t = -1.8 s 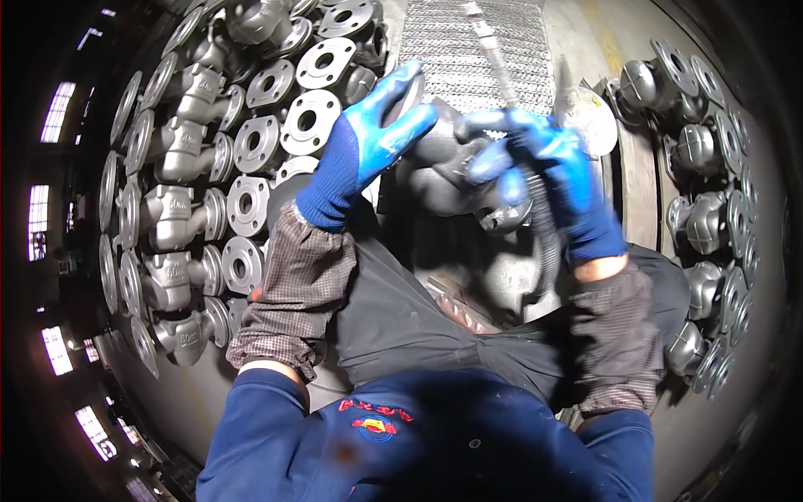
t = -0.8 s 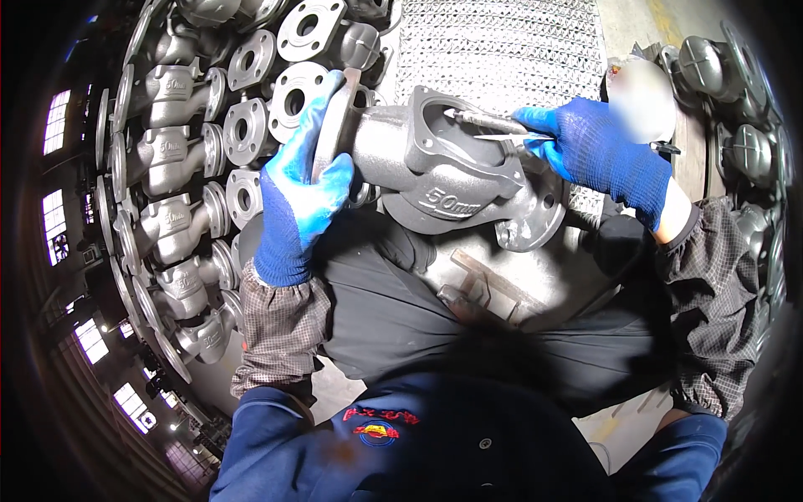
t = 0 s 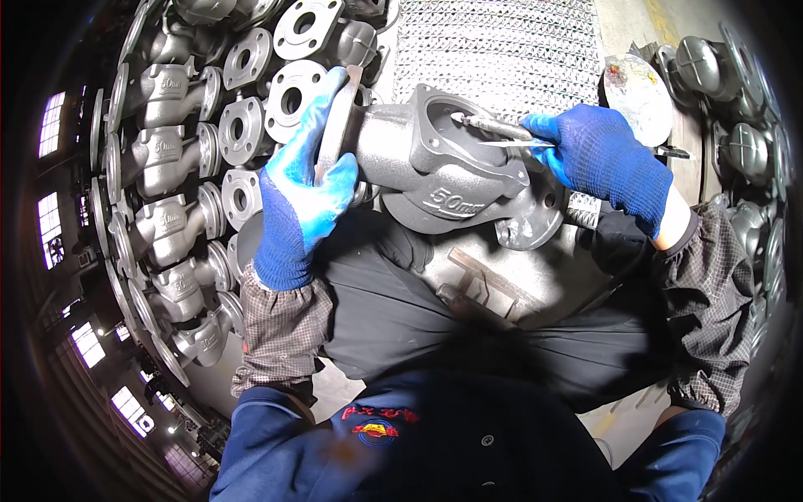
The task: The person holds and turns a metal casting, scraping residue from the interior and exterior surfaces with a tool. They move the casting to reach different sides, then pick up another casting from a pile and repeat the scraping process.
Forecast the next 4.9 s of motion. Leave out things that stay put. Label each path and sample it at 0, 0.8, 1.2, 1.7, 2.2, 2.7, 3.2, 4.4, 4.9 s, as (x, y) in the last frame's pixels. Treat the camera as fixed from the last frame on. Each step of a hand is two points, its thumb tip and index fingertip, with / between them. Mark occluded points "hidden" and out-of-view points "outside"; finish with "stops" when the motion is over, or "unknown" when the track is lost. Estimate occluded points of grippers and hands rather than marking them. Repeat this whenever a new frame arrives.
grey flanged valve casting: (442, 166) (439, 166) (441, 166) (443, 165) (443, 164) (447, 163) (444, 171) (463, 141) (473, 116)
inspection light probe with black hose: (508, 129) (503, 131) (493, 134) (493, 135) (496, 135) (494, 133) (575, 80) (553, 209) (552, 191)
thin flat metal scraper: (527, 144) (520, 150) (512, 139) (511, 143) (509, 145) (505, 140) hidden (590, 180) (595, 151)
left hand: (346, 161)/(335, 84) (343, 162)/(330, 89) (340, 161)/(324, 90) (339, 160)/(320, 94) (341, 163)/(321, 94) (345, 162)/(325, 90) (346, 152)/(329, 94) (364, 132)/(344, 81) (386, 102)/(377, 51)
right hand: (539, 150)/(525, 125) (532, 153)/(526, 131) (523, 143)/(516, 131) (524, 145)/(524, 131) (528, 145)/(534, 135) (530, 144)/(536, 132) (584, 120)/(576, 115) (560, 184)/(549, 177) (574, 149)/(554, 146)

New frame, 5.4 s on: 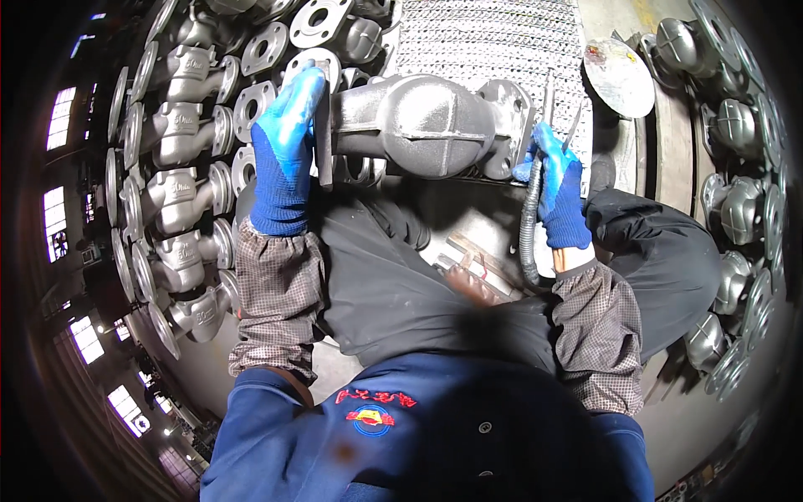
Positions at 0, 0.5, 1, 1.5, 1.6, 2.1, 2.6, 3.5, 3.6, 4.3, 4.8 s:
grey flanged valve casting: (427, 125) (432, 110) (449, 114) (434, 119) (438, 117) (438, 99) (441, 88) (510, 78) (510, 72) (490, 65) (490, 65)
inspection light probe with black hose: (538, 163) (548, 153) (544, 166) (549, 161) (550, 159) (557, 121) (561, 105) (661, 162) (657, 161) (626, 153) (586, 183)
thin flat metal scraper: (571, 132) (585, 121) (574, 132) (585, 126) (586, 124) (588, 87) (586, 65) (696, 183) (696, 184) hidden hidden
left hand: (319, 101)/(326, 70) (322, 65)/(335, 43) (389, 130)/(371, 41) (352, 96)/(352, 54) (351, 91)/(357, 49) (363, 64)/(354, 33) (359, 66)/(374, 24) (499, 147)/(536, 133) (503, 153)/(537, 132) (606, 168)/(612, 163) (358, 20)/outside
right hand: (544, 126)/(532, 141) (555, 119)/(543, 123) (550, 128)/(537, 136) (558, 125)/(545, 130) (560, 122)/(545, 126) (560, 86)/(548, 93) (566, 65)/(554, 64) (680, 174)/(627, 152) (674, 183)/(618, 161) (627, 181)/(623, 173) (607, 152)/(591, 155)

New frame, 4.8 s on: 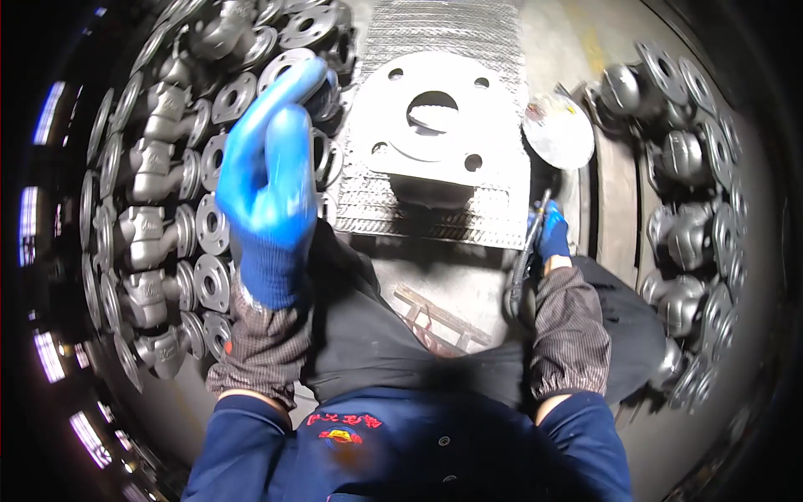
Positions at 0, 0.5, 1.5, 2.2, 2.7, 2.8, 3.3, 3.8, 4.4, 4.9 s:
grey flanged valve casting: (433, 132) (458, 141) (471, 248) (449, 170) (463, 161) (459, 161) (468, 162) (471, 163) (572, 197) (655, 169)
thin flat metal scraper: hidden hidden (586, 226) (555, 145) (530, 118) (501, 95) (498, 106) (575, 19) (665, 194) (693, 203)
left hand: (310, 108)/(318, 68) (422, 95)/(429, 91) (404, 245)/(418, 221) (398, 124)/(411, 114) (418, 103)/(438, 105) (413, 104)/(432, 106) (425, 121)/(442, 100) (421, 124)/(438, 100) (563, 175)/(586, 150) (671, 139)/(659, 144)
right hand: (555, 201)/(540, 206) (603, 142)/(576, 133) (547, 246)/(536, 237) (525, 171)/(518, 171) (536, 121)/(529, 90) (516, 121)/(518, 95) (504, 106)/(541, 98) (571, 69)/(542, 55) (639, 213)/(638, 191) (693, 192)/(685, 184)

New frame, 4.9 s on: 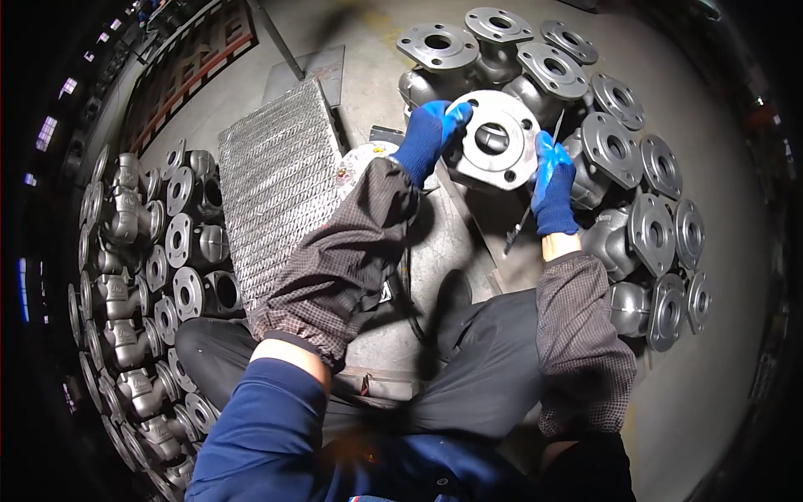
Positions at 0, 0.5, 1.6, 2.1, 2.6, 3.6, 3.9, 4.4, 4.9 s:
grey flanged valve casting: (489, 144) (516, 107) (472, 134) stops
grey flanged valve casting: hidden hidden (90, 219) (130, 212) (145, 261) (228, 306) stops
thin flat metal scraper: (552, 144) (528, 181) (333, 210) (336, 232) (317, 222) (362, 234) (395, 209) (352, 219) (292, 166)
left hand: (475, 108)/(473, 121) (498, 110)/(488, 96) (128, 206)/(125, 201) (128, 197)/(118, 198) (145, 230)/(131, 207) (394, 376)/(381, 386) (424, 394)/(419, 398) (389, 370)/(380, 378) (179, 275)/(192, 268)
right hand: (544, 135)/(533, 133) (546, 117)/(546, 108) (340, 219)/(343, 206) (343, 228)/(352, 217) (334, 231)/(335, 209) (321, 167)/(320, 131) (378, 114)/(376, 99) (308, 127)/(305, 140) (280, 194)/(287, 206)

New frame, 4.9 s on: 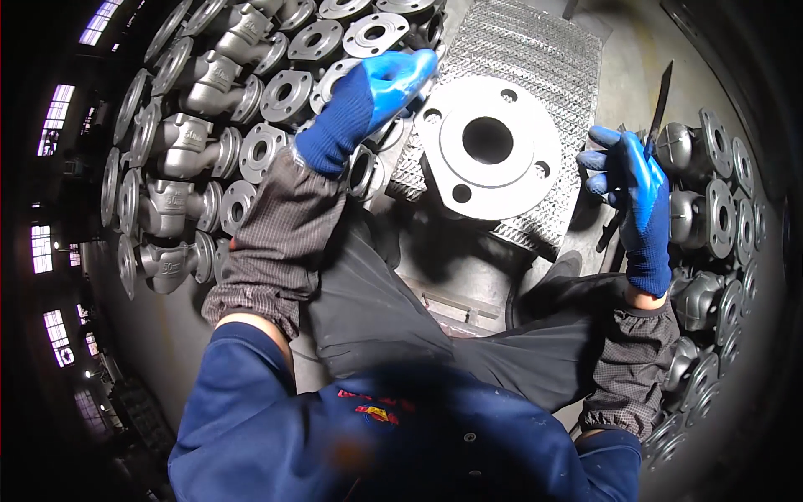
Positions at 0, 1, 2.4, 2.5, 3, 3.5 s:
grey flanged valve casting: (487, 153) (525, 189) (448, 168) (445, 161) (462, 155) (469, 142)
thin flat metal scraper: (654, 132) (647, 158) (554, 188) (551, 172) hidden hidden
left hand: (432, 66)/(432, 73) (499, 117)/(505, 113) (382, 179)/(374, 111) (387, 165)/(375, 105) (421, 127)/(394, 92) (430, 120)/(408, 60)
right hand: (632, 136)/(599, 135) (606, 193)/(601, 155) (536, 198)/(518, 212) (539, 185)/(522, 201) (548, 161)/(536, 176) (556, 157)/(549, 155)

